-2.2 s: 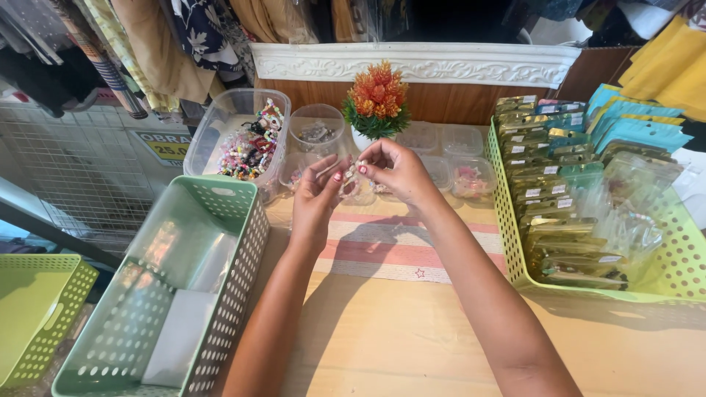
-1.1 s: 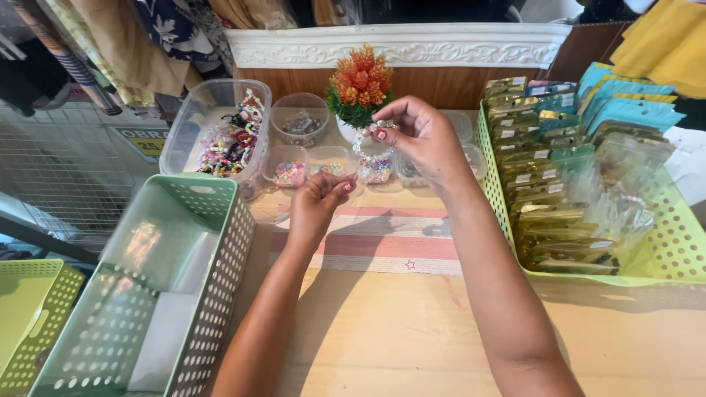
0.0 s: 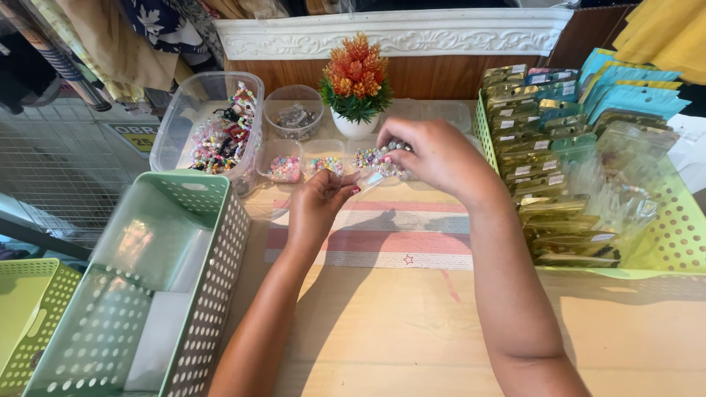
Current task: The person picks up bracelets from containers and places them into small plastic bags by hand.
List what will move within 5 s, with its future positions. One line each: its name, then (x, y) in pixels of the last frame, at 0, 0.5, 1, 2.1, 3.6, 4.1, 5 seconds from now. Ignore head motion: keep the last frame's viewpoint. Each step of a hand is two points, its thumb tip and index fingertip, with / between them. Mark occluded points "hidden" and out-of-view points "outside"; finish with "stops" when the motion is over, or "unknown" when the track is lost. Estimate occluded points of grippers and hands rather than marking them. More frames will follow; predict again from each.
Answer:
silver-grey beaded bracelet: (392, 156) (360, 169) (363, 173) (368, 185) (338, 173) (338, 162) (326, 157)
small clear plastic bag: (364, 185) (366, 192) (369, 197) (372, 204) (331, 160) (326, 147) (326, 141)
left hand: (355, 188)/(346, 187) (363, 192)/(356, 191) (357, 187)/(356, 189) (363, 194)/(370, 190) (323, 163)/(330, 146) (321, 164)/(317, 146) (312, 158)/(301, 146)
right hand: (386, 156)/(382, 142) (361, 174)/(357, 159) (364, 177)/(362, 162) (364, 187)/(363, 168) (356, 175)/(352, 111) (349, 173)/(342, 139) (345, 147)/(337, 146)

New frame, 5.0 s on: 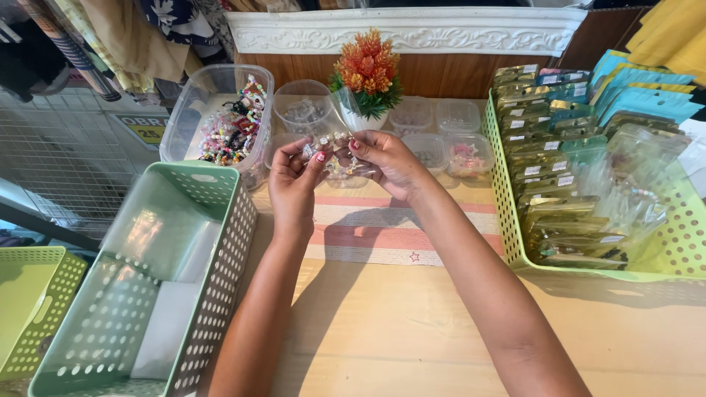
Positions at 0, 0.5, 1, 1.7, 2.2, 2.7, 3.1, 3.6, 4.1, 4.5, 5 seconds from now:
silver-grey beaded bracelet: (334, 154) (341, 184) (338, 160) (338, 146) (343, 149) (412, 149) (661, 194) (613, 246) stops
small clear plastic bag: (334, 138) (347, 169) (347, 139) (332, 124) (337, 129) (409, 127) (649, 170) (601, 218) (602, 215) (593, 211) (598, 209)
left hand: (320, 155)/(309, 142) (334, 169)/(342, 160) (334, 164)/(335, 152) (338, 165)/(325, 144) (333, 164)/(329, 156) (362, 176)/(369, 154) (372, 193)/(384, 175) (376, 200)/(385, 183) stops
right hand: (354, 145)/(345, 143) (348, 175)/(328, 136) (351, 156)/(349, 127) (352, 161)/(349, 136) (358, 162)/(354, 141) (432, 154)/(430, 136) (683, 207)/(685, 189) (632, 260)/(630, 238) (653, 255)/(658, 215) (628, 248)/(614, 215) (631, 237)/(621, 200)

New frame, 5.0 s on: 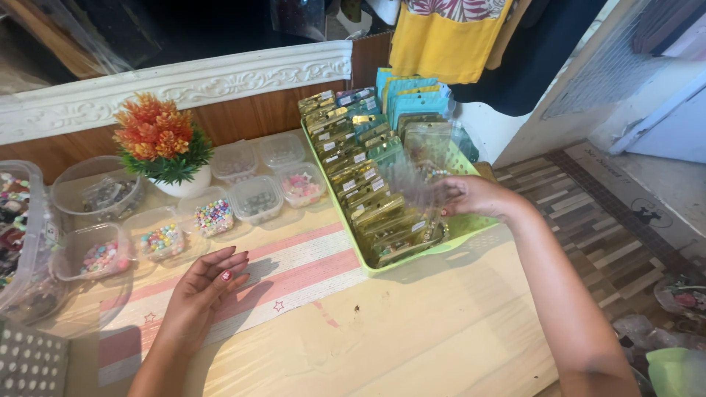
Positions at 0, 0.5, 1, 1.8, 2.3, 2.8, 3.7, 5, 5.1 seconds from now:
small clear plastic bag: (417, 201) (420, 200) hidden hidden hidden hidden (419, 215) stops
small clear plastic bag: hidden hidden hidden hidden outside outside (143, 262) (151, 268) (148, 262)
left hand: (226, 273)/(231, 251) (232, 270)/(238, 249) (236, 271)/(238, 247) (235, 262)/(241, 245) (235, 262)/(240, 241) (235, 262)/(237, 242) (126, 263)/(127, 247) (201, 289)/(109, 246) (203, 288)/(104, 247)
right hand: (442, 216)/(427, 188) (433, 214)/(430, 181) (371, 214)/(363, 180) outside outside outside (146, 254)/(126, 217) (162, 260)/(141, 248) (163, 264)/(138, 242)

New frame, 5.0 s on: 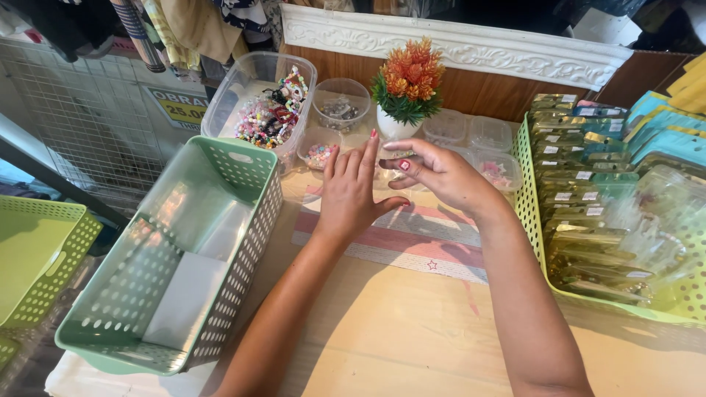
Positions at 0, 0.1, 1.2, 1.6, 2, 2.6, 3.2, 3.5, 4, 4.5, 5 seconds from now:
small clear plastic bag: (386, 168) (386, 162) (361, 191) hidden hidden hidden (364, 191) (366, 188) (368, 180) (367, 179) (371, 173)
white beaded bracelet with star charm: hidden hidden hidden hidden hidden (259, 101) (367, 128) (382, 145) (384, 141) (382, 157) (418, 144)
left hand: (404, 206)/(373, 135) (405, 206)/(370, 134) (374, 174)/(362, 160) (369, 179)/(367, 169) (362, 175)/(361, 156) (368, 177)/(364, 165) (366, 170)/(356, 158) (360, 165)/(351, 150) (362, 160)/(356, 150) (365, 166)/(358, 156) (372, 174)/(361, 157)
right hand: (402, 166)/(387, 149) (399, 170)/(386, 142) (324, 129)/(322, 119) (280, 126)/(267, 117) (268, 121)/(259, 115) (256, 86)/(258, 89) (377, 125)/(371, 106) (386, 145)/(382, 119) (382, 149)/(387, 124) (373, 160)/(384, 150) (415, 134)/(421, 127)

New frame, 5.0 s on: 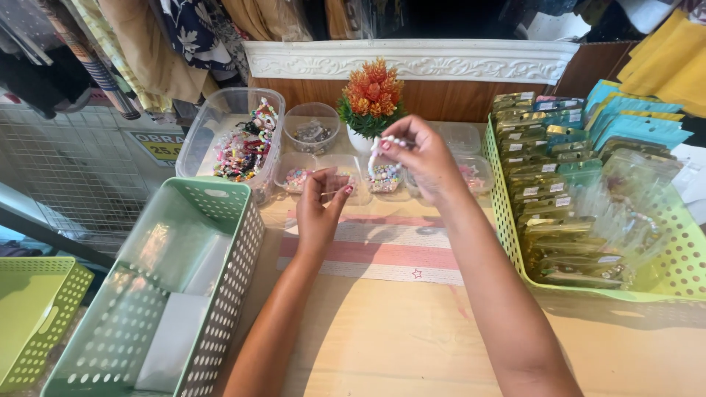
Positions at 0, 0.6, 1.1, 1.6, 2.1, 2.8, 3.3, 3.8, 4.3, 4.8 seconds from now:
small clear plastic bag: (346, 187) (350, 190) (359, 196) (364, 201) (379, 213) (386, 217) (388, 215) (382, 214) (371, 204) (337, 149)
white beaded bracelet with star charm: (385, 156) (378, 158) (387, 184) (389, 182) (389, 187) (383, 188) (388, 201) (383, 207) (370, 213) (346, 169)
left hand: (347, 189)/(334, 173) (363, 200)/(336, 169) (371, 207)/(345, 168) (372, 208)/(346, 167) (383, 211)/(373, 180) (376, 211)/(369, 196) (373, 205)/(369, 193) (359, 190)/(364, 189) (333, 176)/(341, 176) (339, 182)/(314, 152)
right hand: (380, 147)/(385, 140) (382, 149)/(390, 140) (383, 175)/(384, 166) (386, 180)/(388, 164) (383, 188)/(387, 168) (375, 201)/(374, 180) (386, 191)/(392, 180) (383, 197)/(386, 177) (373, 199)/(368, 177) (359, 177)/(360, 164)

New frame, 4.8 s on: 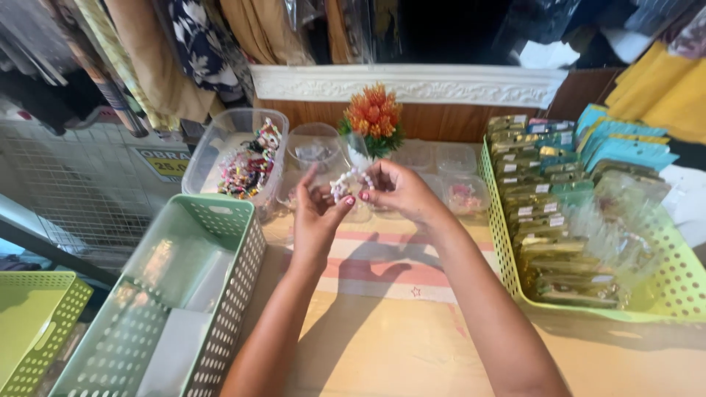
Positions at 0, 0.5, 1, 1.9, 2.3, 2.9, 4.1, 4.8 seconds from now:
small clear plastic bag: (344, 168) (352, 163) (348, 162) (338, 176) (337, 175) (429, 165) (606, 264) (611, 264)
white beaded bracelet with star charm: (352, 186) (348, 182) (348, 182) (344, 188) (342, 188) (426, 188) (614, 296) (622, 294)
left hand: (345, 199)/(322, 170) (342, 198)/(327, 180) (346, 202)/(333, 186) (337, 196)/(339, 193) (317, 190)/(327, 188) (328, 197)/(346, 195) (351, 217)/(361, 216) (360, 222)/(368, 218)
right hand: (364, 194)/(365, 181) (357, 205)/(359, 188) (355, 201)/(356, 186) (352, 191)/(353, 188) (354, 191)/(355, 186) (438, 183)/(439, 169) (623, 311)/(615, 286) (624, 304)/(630, 262)

